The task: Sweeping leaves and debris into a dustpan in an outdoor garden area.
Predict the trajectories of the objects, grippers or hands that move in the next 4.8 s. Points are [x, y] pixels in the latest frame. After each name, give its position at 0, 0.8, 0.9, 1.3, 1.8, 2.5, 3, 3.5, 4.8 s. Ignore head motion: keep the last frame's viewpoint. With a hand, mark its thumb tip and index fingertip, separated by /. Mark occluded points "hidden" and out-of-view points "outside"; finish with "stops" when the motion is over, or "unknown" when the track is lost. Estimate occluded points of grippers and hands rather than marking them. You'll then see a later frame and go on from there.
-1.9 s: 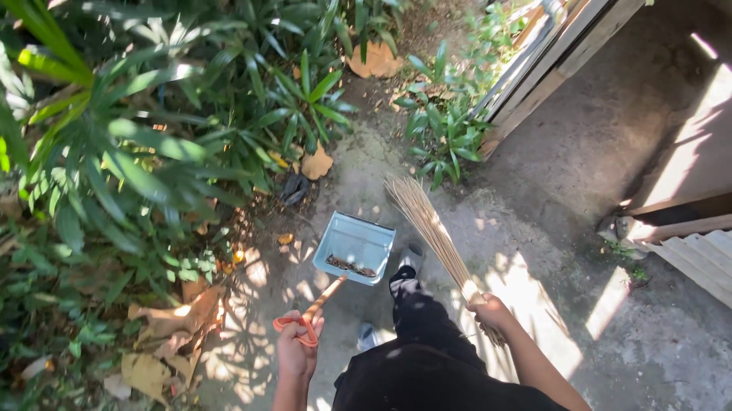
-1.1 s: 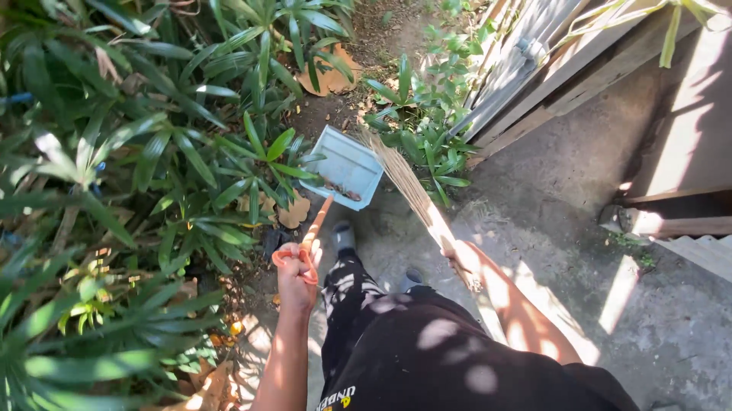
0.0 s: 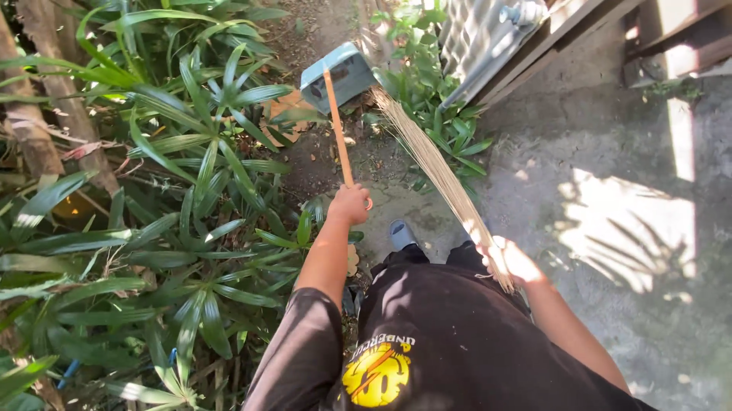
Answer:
light blue dustpan with orange handle: [336, 80] [333, 75] [329, 73] [308, 67] [314, 75] [318, 73] [317, 57] [326, 75] [398, 226]
straw stick broom: [440, 177] [438, 176] [435, 172] [435, 171] [436, 174] [437, 179] [437, 177] [434, 179] [508, 208]
left hand: [365, 210]/[366, 200] [359, 188]/[347, 200] [354, 188]/[343, 200] [340, 184]/[343, 196] [346, 190]/[345, 202] [347, 211]/[342, 222] [341, 202]/[338, 214] [348, 202]/[344, 214] [523, 345]/[526, 352]
right hand: [480, 248]/[481, 249] [482, 248]/[479, 250] [480, 247]/[479, 248] [477, 244]/[478, 246] [477, 238]/[478, 240] [478, 236]/[479, 243] [476, 233]/[475, 235] [478, 235]/[475, 234] [568, 224]/[569, 222]

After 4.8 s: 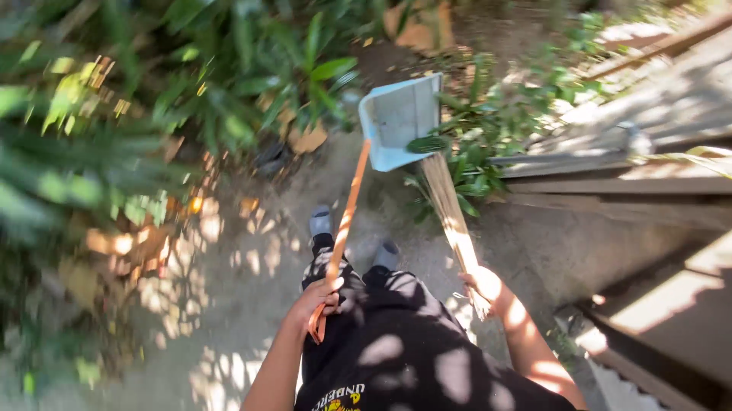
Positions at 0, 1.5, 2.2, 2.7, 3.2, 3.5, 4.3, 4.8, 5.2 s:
light blue dustpan with orange handle: [400, 123] outside [111, 389] [90, 396] [87, 382] [89, 376] [61, 409] outside outside
straw stick broom: [451, 223] [215, 350] [178, 298] [174, 304] [187, 314] [175, 302] [145, 336] [119, 375] [138, 385]
left hand: [339, 280]/[334, 286] outside outside outside outside outside outside outside outside
right hand: [459, 274]/[460, 276] [260, 379]/[265, 372] [224, 351]/[231, 341] [215, 365]/[233, 348] [223, 369]/[237, 346] [221, 338]/[232, 324] [191, 379]/[202, 352] outside/[175, 386] outside/[185, 395]

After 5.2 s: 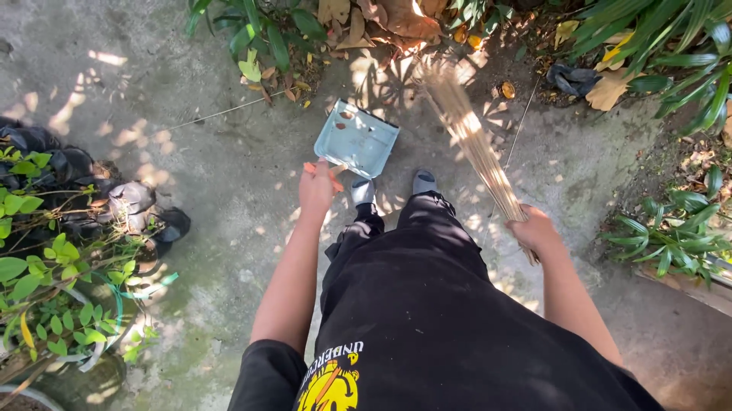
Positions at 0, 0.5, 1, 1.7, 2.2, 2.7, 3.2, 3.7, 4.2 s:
light blue dustpan with orange handle: [356, 140] [374, 129] [485, 117] [550, 114] [553, 116] [553, 108] [542, 115] [574, 127] [549, 141]
straw stick broom: [477, 154] [515, 168] [578, 172] [599, 148] [595, 211] [582, 179] [607, 145] [594, 158] [634, 169]
left hand: [322, 157]/[329, 172] [340, 142]/[342, 156] [433, 117]/[426, 131] [520, 111]/[509, 130] [528, 115]/[516, 128] [521, 110]/[516, 125] [512, 119]/[500, 125] [523, 136]/[520, 158] [486, 139]/[485, 150]
right hand: [506, 222]/[520, 202] [523, 243]/[533, 231] [562, 239]/[570, 235] [604, 207]/[610, 202] [631, 282]/[626, 268] [614, 242]/[614, 234] [622, 210]/[625, 202] [654, 216]/[644, 196] [715, 220]/[704, 192]

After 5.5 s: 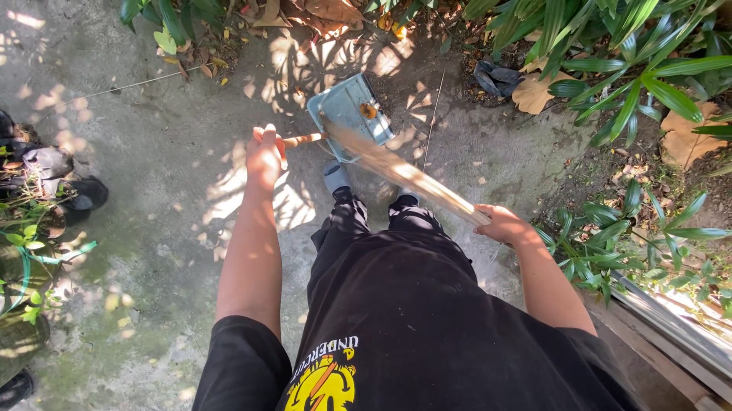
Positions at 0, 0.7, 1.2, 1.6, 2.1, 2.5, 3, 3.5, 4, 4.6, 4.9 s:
light blue dustpan with orange handle: [349, 119] [347, 119] [342, 109] [336, 98] [332, 108] [293, 117] [271, 104] [266, 92] [265, 98] [258, 105] [264, 118]
straw stick broom: [406, 175] [441, 136] [436, 78] [409, 117] [441, 82] [394, 104] [398, 128] [385, 128] [339, 155] [399, 131] [375, 154]
left hand: [269, 124]/[275, 138] [296, 119]/[303, 129] [277, 128]/[283, 142] [278, 124]/[285, 138] [273, 166]/[272, 168] [210, 165]/[221, 164] [205, 106]/[211, 111] [208, 90]/[216, 96] [185, 95]/[191, 99] [188, 102]/[194, 110] [195, 111]/[206, 119]
right hand: [474, 232]/[474, 205] [489, 198]/[498, 175] [457, 149]/[463, 137] [468, 167]/[459, 155] [483, 160]/[490, 135] [438, 166]/[444, 146] [461, 207]/[468, 180] [420, 199]/[428, 181] [397, 212]/[399, 185] [427, 201]/[439, 182] [432, 220]/[439, 196]

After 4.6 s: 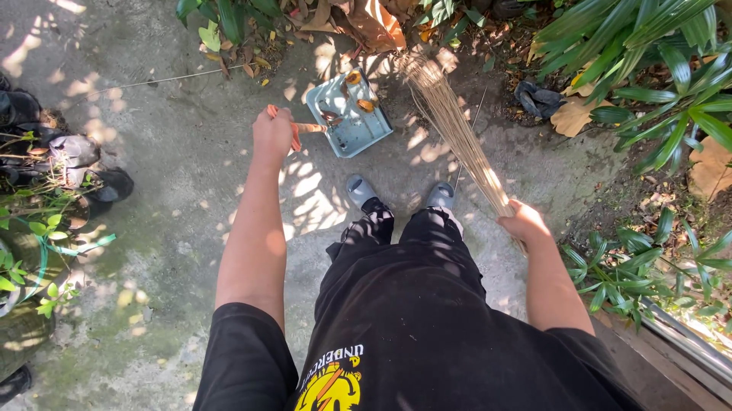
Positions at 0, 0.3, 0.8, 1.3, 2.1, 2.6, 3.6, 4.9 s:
light blue dustpan with orange handle: [348, 115] [352, 129] [372, 140] [340, 175] [278, 181] [276, 186] [279, 202] [257, 200]
straw stick broom: [467, 148] [442, 169] [472, 169] [447, 163] [410, 186] [405, 197] [385, 199] [360, 244]
left hand: [282, 109]/[284, 117] [288, 118]/[294, 126] [295, 168]/[304, 172] [248, 210]/[261, 217] [204, 187]/[215, 192] [213, 199]/[220, 204] [220, 208]/[224, 212] [159, 316]/[168, 314]
right hand: [494, 220]/[504, 202] [502, 240]/[505, 216] [535, 239]/[534, 215] [502, 223]/[503, 202] [471, 251]/[470, 219] [463, 269]/[470, 236] [443, 272]/[446, 244] [388, 311]/[402, 286]

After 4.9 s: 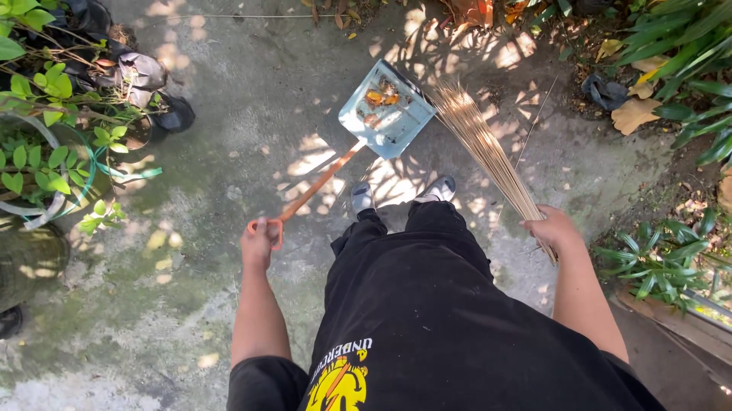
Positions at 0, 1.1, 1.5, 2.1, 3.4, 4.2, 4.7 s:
light blue dustpan with orange handle: [385, 112] [423, 113] [489, 109] [542, 101] [501, 125] [465, 143] [461, 143]
straw stick broom: [494, 162] [545, 191] [601, 163] [602, 149] [602, 183] [595, 195] [571, 191]
left hand: [263, 218]/[269, 219] [333, 157]/[341, 149] [411, 133]/[418, 127] [498, 84]/[497, 87] [422, 132]/[427, 133] [428, 119]/[424, 127] [418, 128]/[418, 135]
right hand: [523, 226]/[532, 207] [537, 254]/[550, 249] [599, 235]/[604, 233] [630, 213]/[633, 197] [629, 258]/[640, 236] [629, 269]/[642, 243] [630, 266]/[634, 237]

